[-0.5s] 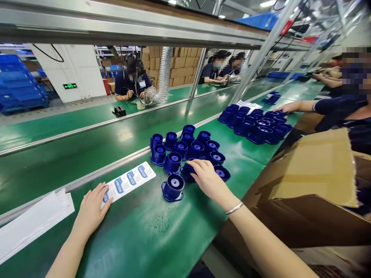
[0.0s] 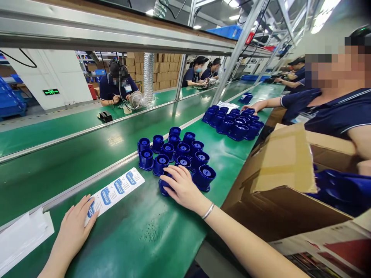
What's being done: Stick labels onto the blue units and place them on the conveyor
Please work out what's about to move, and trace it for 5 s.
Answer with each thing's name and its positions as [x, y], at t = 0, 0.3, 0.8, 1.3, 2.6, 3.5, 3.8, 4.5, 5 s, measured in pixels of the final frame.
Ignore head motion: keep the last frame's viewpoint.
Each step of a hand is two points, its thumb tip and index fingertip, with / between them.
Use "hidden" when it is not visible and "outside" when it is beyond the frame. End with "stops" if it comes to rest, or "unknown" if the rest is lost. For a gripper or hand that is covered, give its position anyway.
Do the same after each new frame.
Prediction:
blue plastic unit: [166, 185] [175, 185] stops
stack of blue-and-white label sheets: [113, 192] [113, 192] [113, 192] [107, 206] [103, 218] [113, 225] [119, 210] [113, 222] [113, 226]
single label sheet: hidden hidden hidden hidden hidden [77, 261] [100, 229] outside outside
left hand: [96, 212]/[94, 198] [98, 213]/[95, 199] [101, 221]/[96, 207] [88, 233]/[84, 216] [93, 238]/[85, 227] [67, 220]/[69, 225] [90, 252]/[75, 240] [78, 230]/[84, 217] [72, 231]/[75, 222]
right hand: [166, 187]/[159, 179] [197, 171]/[204, 158] [189, 178]/[194, 164] [123, 206]/[118, 195] [122, 212]/[117, 196] [116, 213]/[128, 210] [120, 205]/[131, 204] [117, 215]/[127, 216] [117, 216]/[123, 215]

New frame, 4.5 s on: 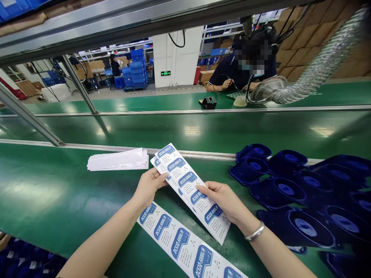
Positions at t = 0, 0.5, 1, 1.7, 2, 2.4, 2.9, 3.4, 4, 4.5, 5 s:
stack of blue-and-white label sheets: [190, 189] [188, 192] [189, 190] [186, 192] [185, 195] [186, 194] [186, 195] [187, 195] [186, 195] [185, 192] [188, 189]
left hand: [169, 173]/[171, 168] [165, 170]/[165, 166] [158, 168]/[157, 162] [157, 170]/[145, 158] [159, 172]/[162, 174] [155, 171]/[152, 164] [159, 173]/[161, 179] [155, 170]/[159, 176] [161, 175]/[162, 174] [159, 172]/[135, 161] [163, 171]/[163, 170]
right hand: [196, 187]/[201, 195] [193, 187]/[195, 191] [196, 186]/[195, 187] [195, 188]/[192, 186] [193, 190]/[191, 188] [194, 190]/[191, 187] [192, 190]/[190, 188] [194, 190]/[191, 186] [193, 191]/[190, 187] [194, 189]/[192, 185] [198, 186]/[195, 181]

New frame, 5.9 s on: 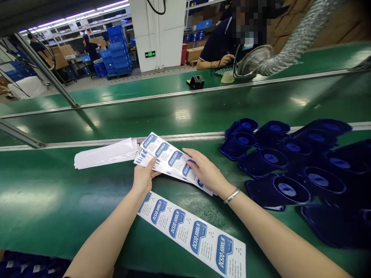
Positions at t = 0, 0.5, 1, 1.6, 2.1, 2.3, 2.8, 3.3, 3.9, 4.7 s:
single label sheet: [187, 229] [187, 229] [181, 225] [179, 206] [188, 212] [189, 212] [196, 217] [203, 222] [201, 220] [181, 208]
left hand: [156, 157]/[154, 155] [151, 153]/[148, 150] [155, 203]/[155, 180] [141, 218]/[149, 218] [145, 221]/[147, 225] [146, 220]/[145, 223] [149, 217]/[148, 222] [150, 218]/[147, 221] [149, 220]/[147, 224] [149, 208]/[146, 216]
right hand: [189, 161]/[182, 151] [181, 211]/[180, 190] [195, 234]/[196, 216] [200, 219]/[187, 217] [180, 223]/[175, 226] [175, 222]/[175, 227] [170, 215]/[173, 225] [170, 213]/[173, 223] [171, 217]/[173, 224] [178, 209]/[184, 215]

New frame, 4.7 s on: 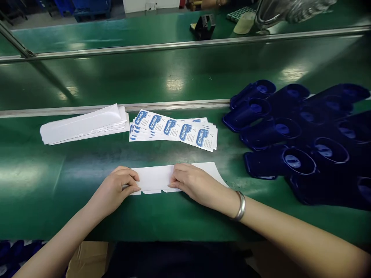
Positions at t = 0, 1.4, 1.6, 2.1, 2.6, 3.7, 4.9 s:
blue plastic unit: [279, 163] [279, 163] [279, 163] [279, 163] [279, 163] [279, 163] [262, 151]
single label sheet: [171, 178] [167, 175] [167, 174] [167, 175] [166, 172] [169, 182] hidden
left hand: [140, 186]/[136, 194] [138, 182]/[133, 187] [139, 182]/[133, 186] [137, 182]/[131, 186] [132, 184]/[129, 185] [125, 186]/[120, 154] unknown
right hand: [171, 184]/[177, 189] [206, 189]/[214, 191] [203, 182]/[211, 187] [206, 187]/[214, 190] [204, 179]/[209, 181] [204, 170]/[212, 176] [273, 141]/[348, 111]

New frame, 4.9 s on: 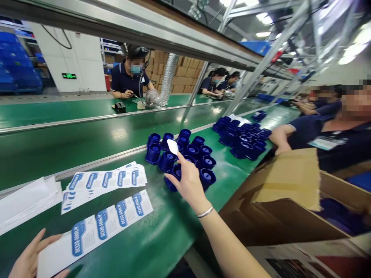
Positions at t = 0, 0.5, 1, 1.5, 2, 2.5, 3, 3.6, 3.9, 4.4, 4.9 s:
blue plastic unit: [174, 178] [152, 176] [86, 215] [103, 229] [101, 220] [107, 218] [108, 219] [108, 219] [107, 219] [105, 221] [102, 222]
blue-and-white sticker label: [173, 147] [168, 140] [116, 190] [122, 204] [110, 219] [113, 215] stops
right hand: [167, 172]/[177, 153] [144, 188]/[156, 159] [115, 198]/[124, 190] [120, 205]/[120, 193] [101, 223]/[113, 214] [104, 219]/[115, 214] [105, 221]/[115, 214] [105, 220]/[115, 215] [105, 220]/[115, 215] [106, 219]/[114, 215] [106, 217]/[114, 214]

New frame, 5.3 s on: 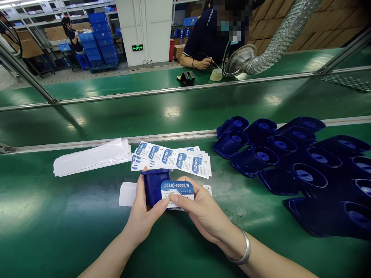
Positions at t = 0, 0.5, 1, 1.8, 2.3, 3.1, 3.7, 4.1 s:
blue plastic unit: [156, 187] [154, 189] [152, 186] [158, 195] [158, 196] [179, 205] [175, 200] [171, 211]
blue-and-white sticker label: [177, 193] [175, 196] [174, 190] [167, 202] [161, 205] [177, 210] [173, 203] [165, 217]
left hand: [167, 194]/[147, 168] [158, 187]/[145, 168] [162, 193]/[152, 171] [155, 200]/[154, 179] [145, 196]/[156, 183] [168, 195]/[185, 204] [187, 223]/[170, 184] [164, 191]/[170, 189]
right hand: [172, 195]/[176, 192] [168, 198]/[173, 195] [175, 188]/[174, 183] [184, 188]/[193, 208] [180, 187]/[177, 182] [189, 180]/[177, 168] [188, 177]/[178, 166] [190, 218]/[172, 191]

